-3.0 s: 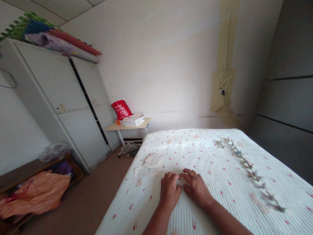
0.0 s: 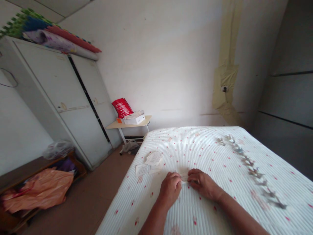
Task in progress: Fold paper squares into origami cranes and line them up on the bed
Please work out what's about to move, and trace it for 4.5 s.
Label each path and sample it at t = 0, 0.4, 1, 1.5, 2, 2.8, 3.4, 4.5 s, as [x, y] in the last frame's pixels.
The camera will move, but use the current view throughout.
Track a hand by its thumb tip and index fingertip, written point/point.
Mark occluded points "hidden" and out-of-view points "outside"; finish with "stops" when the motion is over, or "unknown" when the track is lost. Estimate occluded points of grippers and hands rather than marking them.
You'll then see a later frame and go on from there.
left hand: [179, 182]/[183, 184] [175, 177]/[178, 180] [177, 175]/[177, 177] [176, 176]/[177, 177] [177, 177]/[178, 178] [178, 175]/[177, 177] [179, 176]/[180, 174] [182, 184]/[187, 182]
right hand: [191, 183]/[189, 186] [190, 174]/[191, 179] [191, 174]/[191, 176] [190, 173]/[190, 174] [190, 173]/[190, 174] [190, 172]/[190, 174] [190, 171]/[192, 173] [195, 175]/[193, 174]

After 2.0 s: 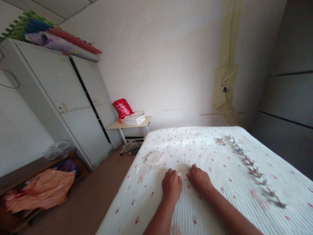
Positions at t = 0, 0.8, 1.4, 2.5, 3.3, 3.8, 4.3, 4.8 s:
left hand: [177, 177]/[178, 178] [178, 175]/[178, 177] [179, 175]/[180, 174] [182, 183]/[187, 182] [185, 179]/[184, 181] [185, 179]/[182, 176] [179, 178]/[180, 176] [174, 177]/[177, 177]
right hand: [190, 173]/[191, 174] [190, 172]/[190, 174] [190, 171]/[192, 172] [195, 175]/[193, 174] stops

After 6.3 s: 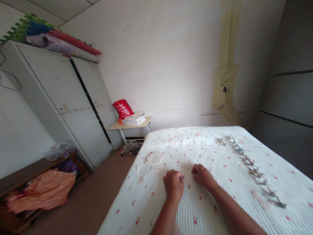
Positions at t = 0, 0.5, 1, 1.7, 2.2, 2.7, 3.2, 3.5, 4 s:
left hand: [179, 178]/[182, 178] [179, 179]/[182, 179] [180, 179]/[182, 179] [177, 179]/[182, 178] [180, 181]/[181, 172] [181, 181]/[182, 173] [181, 180]/[183, 173] [181, 179]/[185, 175] [181, 181]/[186, 172]
right hand: [198, 175]/[193, 173] [187, 176]/[187, 176] [188, 177]/[187, 177] [197, 177]/[188, 171] [191, 180]/[186, 171] [193, 179]/[185, 172] [191, 176]/[185, 174] [189, 175]/[186, 177] [191, 175]/[188, 175]

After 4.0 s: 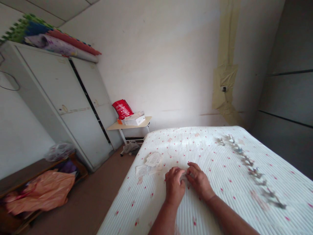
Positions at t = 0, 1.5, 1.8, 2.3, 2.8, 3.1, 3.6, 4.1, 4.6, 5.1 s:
left hand: [180, 181]/[186, 172] [178, 177]/[181, 177] [179, 178]/[183, 177] [177, 180]/[183, 180] [180, 177]/[184, 181] [179, 178]/[185, 175] [179, 177]/[184, 174] [177, 180]/[184, 175] [180, 178]/[184, 176] [178, 177]/[181, 176]

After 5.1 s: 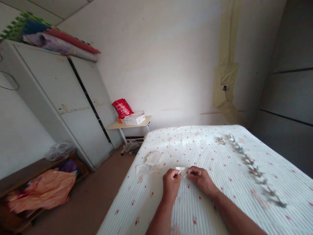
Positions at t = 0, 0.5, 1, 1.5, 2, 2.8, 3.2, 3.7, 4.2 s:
left hand: [178, 176]/[181, 175] [182, 178]/[184, 178] [183, 176]/[184, 177] [184, 176]/[184, 175] [185, 177]/[186, 175] [185, 178]/[186, 176] [184, 178]/[186, 177] [183, 177]/[185, 180] [183, 176]/[183, 172]

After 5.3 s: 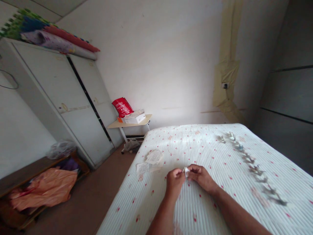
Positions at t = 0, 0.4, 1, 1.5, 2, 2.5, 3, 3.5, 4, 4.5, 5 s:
left hand: [186, 172]/[185, 177] [183, 173]/[184, 178] [184, 176]/[184, 179] [186, 177]/[188, 176] [185, 175]/[187, 174] [184, 175]/[187, 174] [184, 173]/[184, 176] [185, 174]/[185, 176] [185, 176]/[185, 169] [182, 178]/[186, 167] [181, 178]/[185, 166]

